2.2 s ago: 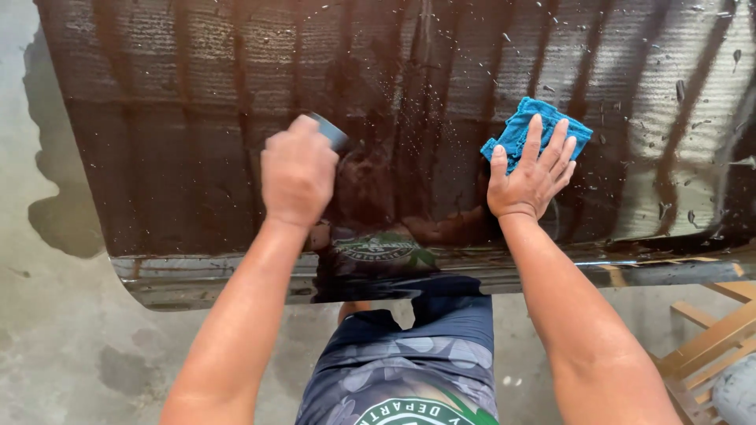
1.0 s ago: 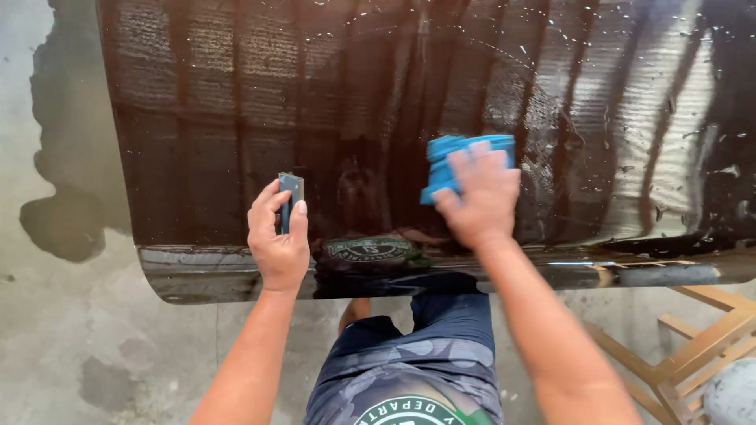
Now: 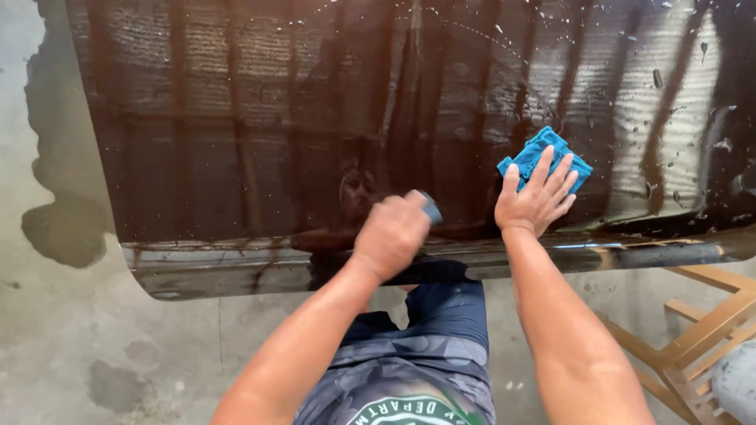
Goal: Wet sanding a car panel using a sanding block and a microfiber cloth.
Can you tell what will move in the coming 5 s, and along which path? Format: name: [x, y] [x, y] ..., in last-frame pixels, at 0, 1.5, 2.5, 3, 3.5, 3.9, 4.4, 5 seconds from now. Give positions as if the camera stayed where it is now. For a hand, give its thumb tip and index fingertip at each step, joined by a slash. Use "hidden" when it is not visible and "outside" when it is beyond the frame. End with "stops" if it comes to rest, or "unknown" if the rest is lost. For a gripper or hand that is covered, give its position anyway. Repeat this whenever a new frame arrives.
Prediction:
small blue-grey sanding block: [423, 209] [479, 185] [436, 222] [441, 199] [479, 223] [459, 183] [462, 181] [405, 232]
left hand: [418, 228]/[417, 227] [465, 202]/[466, 199] [428, 232]/[431, 224] [436, 217]/[438, 210] [465, 228]/[466, 224] [452, 202]/[453, 193] [452, 195]/[453, 189] [392, 231]/[389, 231]

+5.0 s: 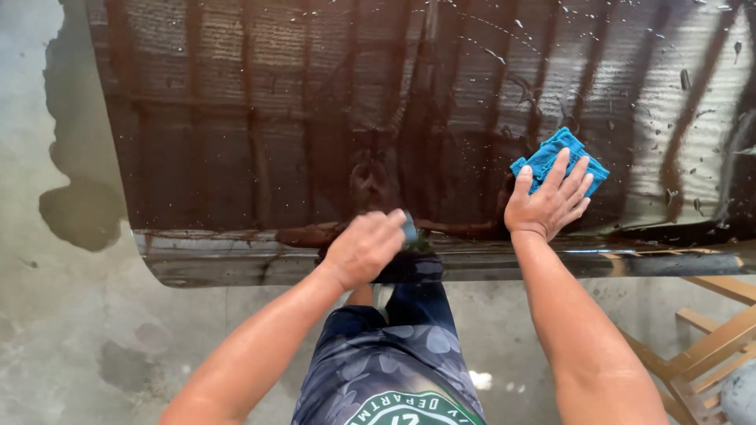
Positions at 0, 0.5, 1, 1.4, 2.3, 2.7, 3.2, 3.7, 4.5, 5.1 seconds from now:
small blue-grey sanding block: [403, 229] [343, 229] [248, 223] [245, 221] [373, 225] [388, 229] [404, 192] [410, 143] [430, 132] [354, 157]
blue microfiber cloth: [560, 168] [543, 169] [295, 177] [524, 167] [504, 195] [468, 121] [480, 117] [480, 114] [483, 115] [478, 122]
left hand: [390, 228]/[386, 227] [343, 237]/[338, 227] [261, 223]/[245, 215] [259, 224]/[242, 216] [366, 239]/[366, 231] [380, 244]/[381, 236] [394, 206]/[393, 205] [395, 156]/[397, 150] [421, 149]/[425, 137] [350, 174]/[344, 170]
right hand: [523, 169]/[567, 151] [506, 162]/[549, 141] [282, 222]/[269, 177] [479, 184]/[510, 149] [472, 211]/[504, 177] [434, 141]/[469, 102] [444, 138]/[479, 98] [446, 135]/[477, 97] [452, 142]/[474, 100] [441, 141]/[473, 104]

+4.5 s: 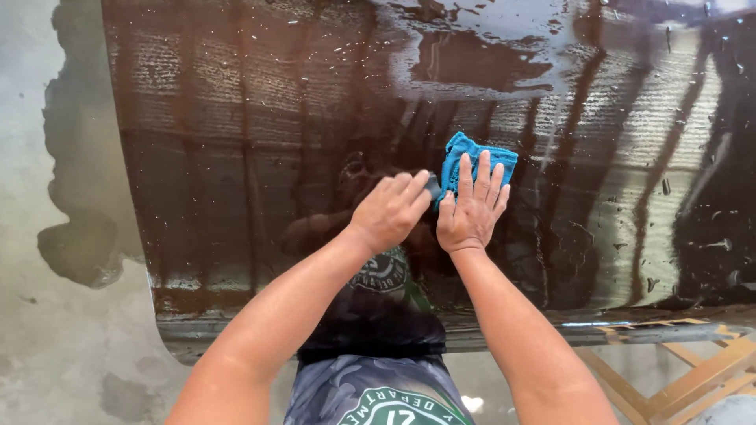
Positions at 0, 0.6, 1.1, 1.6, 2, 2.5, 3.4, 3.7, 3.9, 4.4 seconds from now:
small blue-grey sanding block: [426, 190] [354, 212] [318, 290] [216, 291] [233, 287] [253, 266] [292, 228] [391, 275] [312, 212] [320, 197]
blue microfiber cloth: [476, 171] [471, 177] [390, 114] [300, 284] [337, 163] [407, 270] [471, 238] [472, 238] stops
left hand: [419, 206]/[422, 195] [351, 228]/[345, 224] [318, 306]/[314, 292] [226, 296]/[214, 287] [244, 292]/[232, 283] [264, 275]/[254, 265] [299, 235]/[295, 242] [384, 290]/[386, 283] [322, 227]/[317, 224] [325, 204]/[323, 209]
right hand: [447, 194]/[468, 157] [437, 194]/[467, 161] [354, 149]/[369, 98] [308, 322]/[290, 288] [310, 201]/[317, 153] [393, 300]/[393, 267] [441, 254]/[466, 222] stops

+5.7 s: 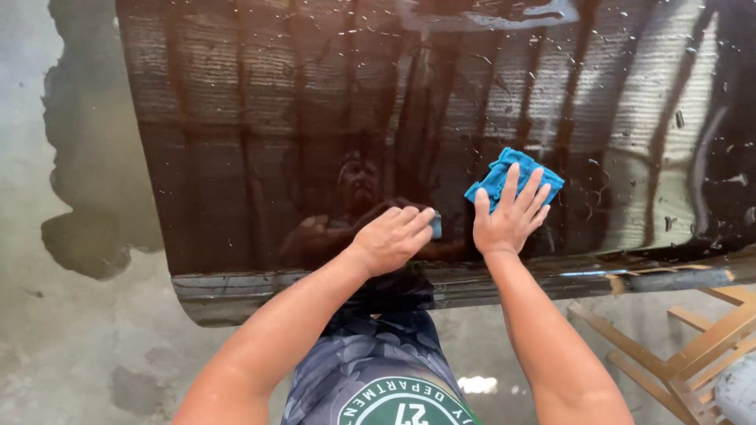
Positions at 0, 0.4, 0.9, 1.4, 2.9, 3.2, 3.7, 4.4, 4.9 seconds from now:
small blue-grey sanding block: [430, 226] [394, 148] [355, 80] [344, 68] [265, 271] [258, 285] [262, 297] [354, 328] outside
blue microfiber cloth: [514, 185] [518, 185] [521, 188] [520, 190] [265, 87] [270, 215] [322, 162] [564, 282] outside
left hand: [419, 240]/[423, 233] [391, 164]/[389, 164] [361, 92]/[358, 90] [358, 89]/[349, 76] [277, 286]/[264, 272] [269, 298]/[256, 287] [274, 303]/[260, 293] [361, 335]/[352, 321] outside
right hand: [477, 192]/[513, 166] [482, 193]/[520, 167] [486, 194]/[523, 170] [487, 197]/[523, 172] [235, 144]/[223, 89] [271, 257]/[247, 225] [295, 213]/[287, 165] [548, 298]/[559, 281] outside

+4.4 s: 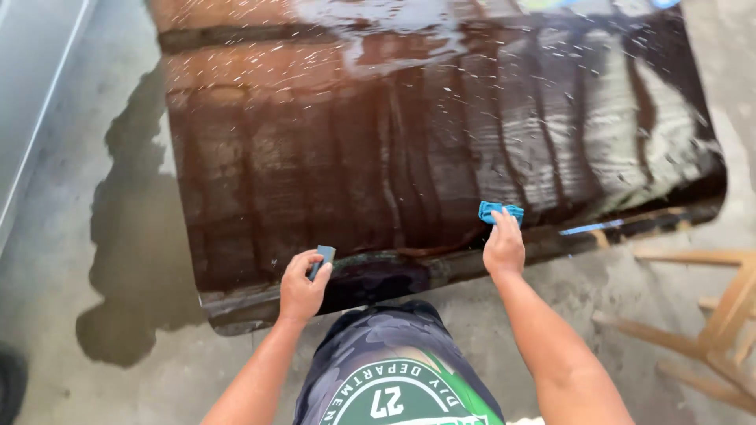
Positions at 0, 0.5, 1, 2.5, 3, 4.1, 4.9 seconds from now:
small blue-grey sanding block: [321, 262] [496, 355] outside outside outside outside outside
blue microfiber cloth: [501, 215] [487, 355] outside outside outside outside outside
left hand: [327, 266]/[320, 258] [495, 369]/[495, 353] outside outside outside outside outside
right hand: [490, 229]/[493, 211] [510, 343]/[501, 327] outside outside outside outside outside

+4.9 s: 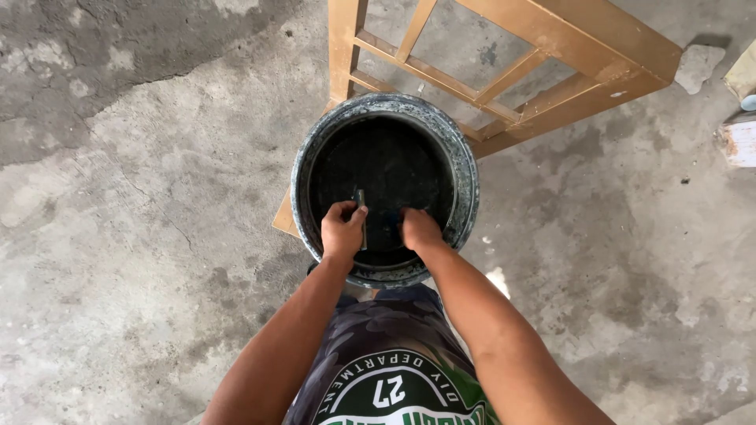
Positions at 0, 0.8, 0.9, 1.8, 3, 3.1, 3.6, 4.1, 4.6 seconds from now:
small blue-grey sanding block: [360, 216] [420, 187] [429, 190] [284, 306] outside outside outside outside outside
blue microfiber cloth: [398, 224] [422, 178] [428, 181] [298, 280] outside outside [118, 341] outside [99, 341]
left hand: [364, 207]/[355, 205] [428, 191]/[421, 184] [433, 195]/[427, 189] [280, 306]/[280, 296] outside outside outside outside outside
right hand: [405, 224]/[400, 212] [441, 160]/[419, 162] [450, 161]/[429, 172] [294, 284]/[268, 255] outside outside [153, 367]/[98, 345] outside [128, 367]/[83, 347]

